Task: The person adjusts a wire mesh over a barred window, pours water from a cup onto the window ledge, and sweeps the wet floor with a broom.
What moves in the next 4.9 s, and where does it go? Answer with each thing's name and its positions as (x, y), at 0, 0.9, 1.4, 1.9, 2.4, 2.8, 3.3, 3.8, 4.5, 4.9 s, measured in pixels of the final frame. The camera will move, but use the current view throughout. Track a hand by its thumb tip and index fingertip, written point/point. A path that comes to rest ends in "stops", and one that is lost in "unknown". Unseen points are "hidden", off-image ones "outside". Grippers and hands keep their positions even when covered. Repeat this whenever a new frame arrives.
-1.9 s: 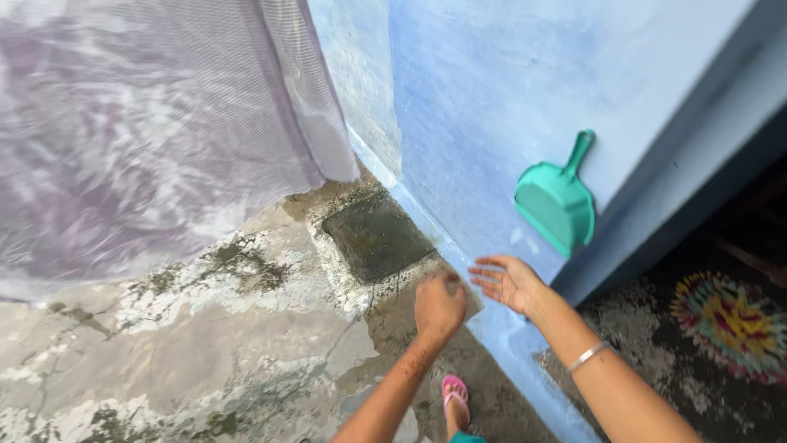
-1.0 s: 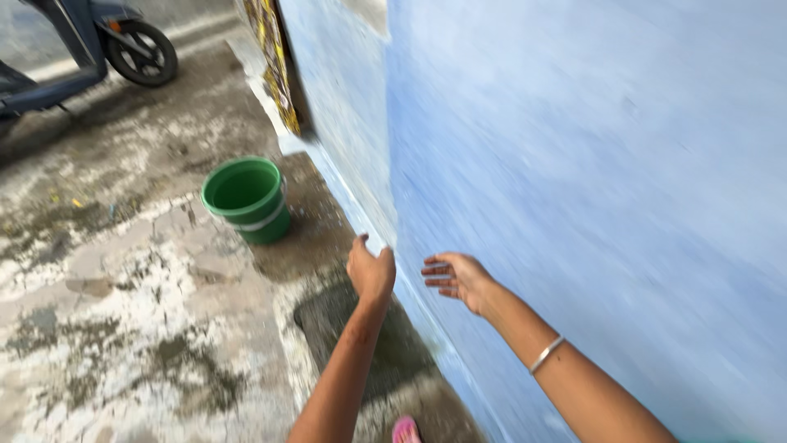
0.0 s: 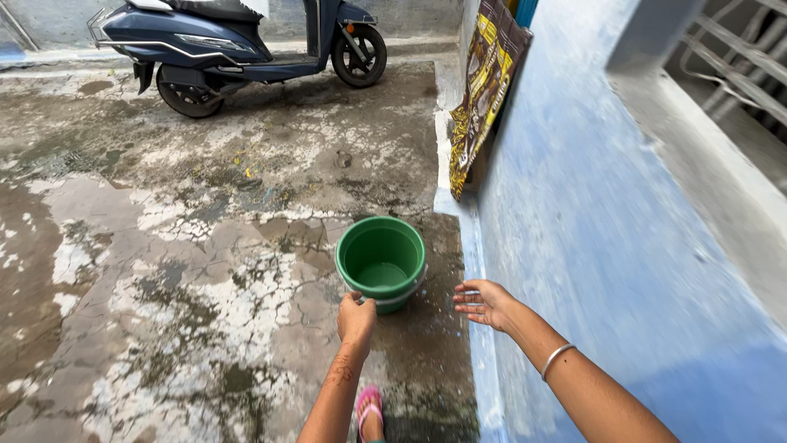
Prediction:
green plastic bucket: (381, 262) (381, 262) (381, 262) (381, 262) (381, 265) (375, 252) (358, 232) (383, 183) (376, 172) (378, 191)
left hand: (370, 302)/(357, 296) (376, 243)/(375, 244) (350, 254)/(348, 255) (347, 283)/(341, 285) (351, 287)/(343, 293) (361, 269)/(350, 267) (355, 236)/(354, 237) (361, 180)/(367, 181) (365, 162)/(368, 163) (349, 165)/(348, 168)
right hand: (466, 284)/(457, 290) (424, 241)/(425, 247) (418, 256)/(421, 261) (419, 252)/(416, 265) (403, 248)/(399, 259) (401, 249)/(400, 260) (383, 274)/(385, 268) (386, 256)/(388, 251) (420, 216)/(432, 205) (416, 216)/(415, 224)

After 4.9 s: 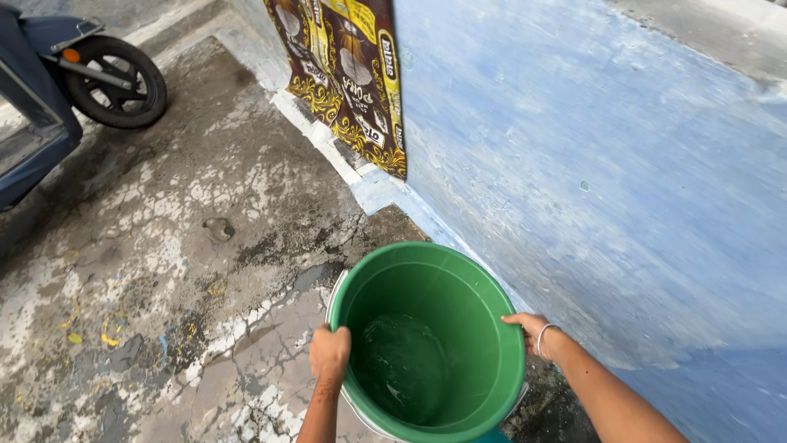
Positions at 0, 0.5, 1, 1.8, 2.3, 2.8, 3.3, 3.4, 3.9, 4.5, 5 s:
green plastic bucket: (428, 342) (484, 330) (522, 287) (573, 288) (641, 351) outside outside outside outside outside outside
left hand: (341, 334)/(335, 329) (394, 335)/(385, 333) (495, 305)/(497, 278) (545, 322)/(535, 318) (674, 388)/(663, 382) outside outside outside outside outside outside
right hand: (504, 321)/(505, 329) (569, 322)/(570, 317) (610, 290)/(616, 280) (682, 325)/(692, 319) (707, 403)/(714, 405) outside outside outside outside outside outside

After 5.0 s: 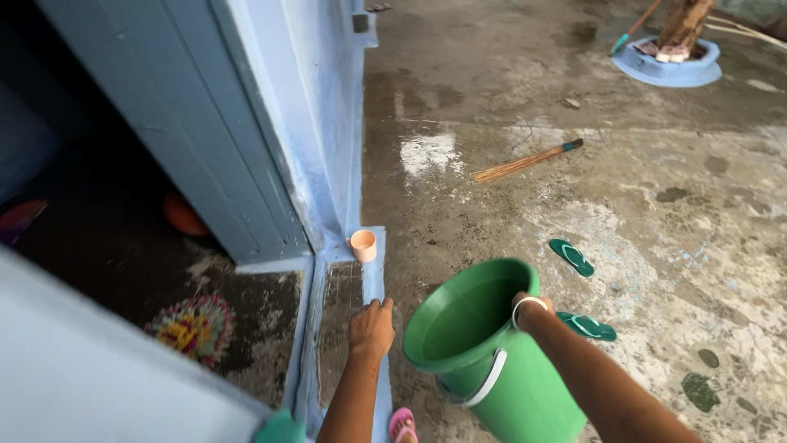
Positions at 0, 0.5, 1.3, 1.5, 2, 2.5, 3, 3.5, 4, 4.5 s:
green plastic bucket: (494, 348) (447, 251) (503, 179) (509, 157) (503, 122) (484, 96) (457, 97) (459, 106) (480, 96) (480, 96)
left hand: (383, 323)/(385, 311) (390, 248)/(393, 241) (423, 175)/(426, 175) (439, 156)/(440, 156) (457, 113)/(457, 113) (439, 102)/(437, 103) (437, 95)/(434, 95) (454, 106)/(449, 106) (465, 97)/(461, 97) (457, 93)/(449, 91)
right hand: (526, 299)/(526, 305) (491, 239)/(498, 246) (529, 181)/(536, 191) (537, 163)/(543, 171) (524, 127)/(530, 135) (494, 99)/(500, 104) (469, 111)/(473, 118) (477, 122)/(477, 125) (485, 110)/(488, 119) (457, 113)/(454, 118)

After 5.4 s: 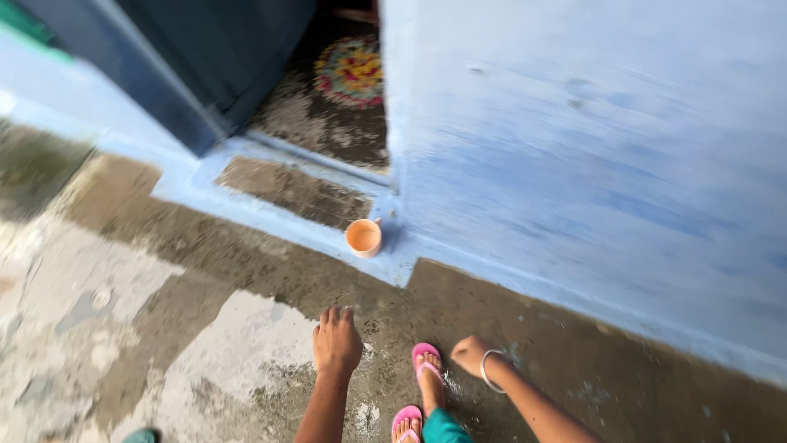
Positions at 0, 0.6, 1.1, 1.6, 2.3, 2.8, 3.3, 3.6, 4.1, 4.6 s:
peach plastic mug: (363, 237) (363, 237) (363, 237) (297, 233) (253, 211) outside (126, 415) outside hidden hidden
left hand: (345, 329)/(348, 311) (320, 300)/(319, 286) (320, 299)/(319, 286) (330, 288)/(328, 276) (322, 308)/(316, 288) (315, 271)/(313, 270) (353, 275)/(359, 266) (471, 289)/(465, 279) outside outside
right hand: (452, 356)/(452, 356) (396, 297)/(394, 289) (395, 280)/(395, 271) (382, 275)/(380, 271) (368, 277)/(367, 273) (354, 265)/(352, 261) (432, 213)/(444, 201) (557, 250)/(572, 254) (761, 388)/(764, 403) outside

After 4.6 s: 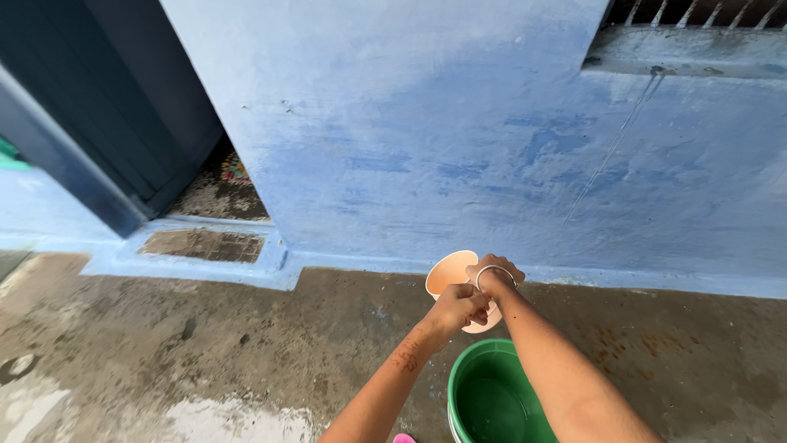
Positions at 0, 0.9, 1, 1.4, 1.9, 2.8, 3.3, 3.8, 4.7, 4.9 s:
green plastic bucket: (498, 394) (498, 394) (498, 394) (498, 394) (498, 394) (542, 384) (546, 371) (516, 364) hidden hidden
peach plastic mug: (461, 288) (609, 336) (617, 326) (567, 326) (522, 354) (524, 362) (524, 366) (552, 350) outside outside
left hand: (491, 300)/(490, 309) (454, 307)/(425, 296) (463, 317)/(434, 309) (468, 366)/(442, 350) (459, 408)/(444, 402) (531, 342)/(521, 337) (514, 329)/(503, 325) (511, 349)/(499, 342) (672, 251)/(692, 248) (738, 209)/(756, 205)
right hand: (476, 273)/(482, 279) (552, 284)/(568, 291) (562, 282)/(580, 295) (535, 333)/(547, 333) (519, 387)/(521, 383) (514, 401)/(505, 390) (513, 417)/(510, 414) (537, 393)/(536, 397) (730, 238)/(721, 251) outside/(776, 209)

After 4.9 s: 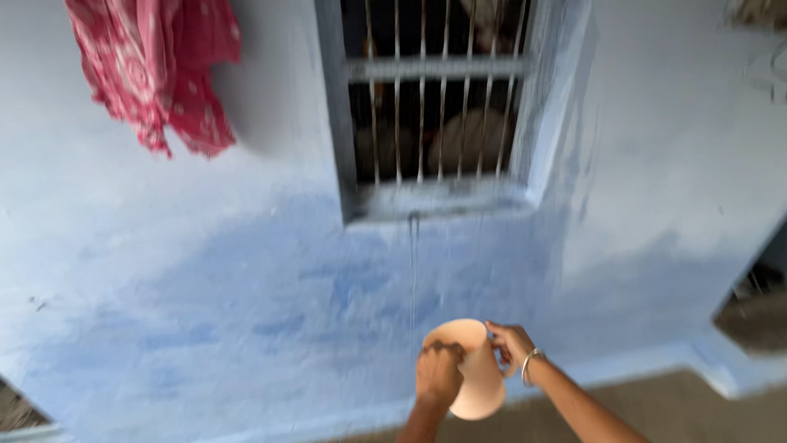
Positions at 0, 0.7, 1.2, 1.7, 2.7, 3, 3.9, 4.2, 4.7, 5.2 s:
peach plastic mug: (467, 368) (516, 256) (538, 225) (508, 223) (472, 232) (448, 226) (416, 229) (431, 239) (468, 281) (420, 260)
left hand: (451, 361)/(461, 356) (478, 268)/(474, 250) (491, 244)/(497, 228) (468, 249)/(466, 222) (425, 256)/(413, 229) (409, 260)/(393, 235) (392, 264)/(376, 241) (392, 267)/(377, 246) (417, 296)/(402, 279) (388, 310)/(371, 295)
right hand: (488, 323)/(489, 347) (527, 219)/(536, 239) (540, 191)/(547, 203) (505, 190)/(514, 201) (468, 205)/(473, 211) (454, 203)/(456, 208) (420, 200)/(424, 210) (430, 210)/(436, 219) (457, 262)/(465, 265) (424, 240)/(429, 243)

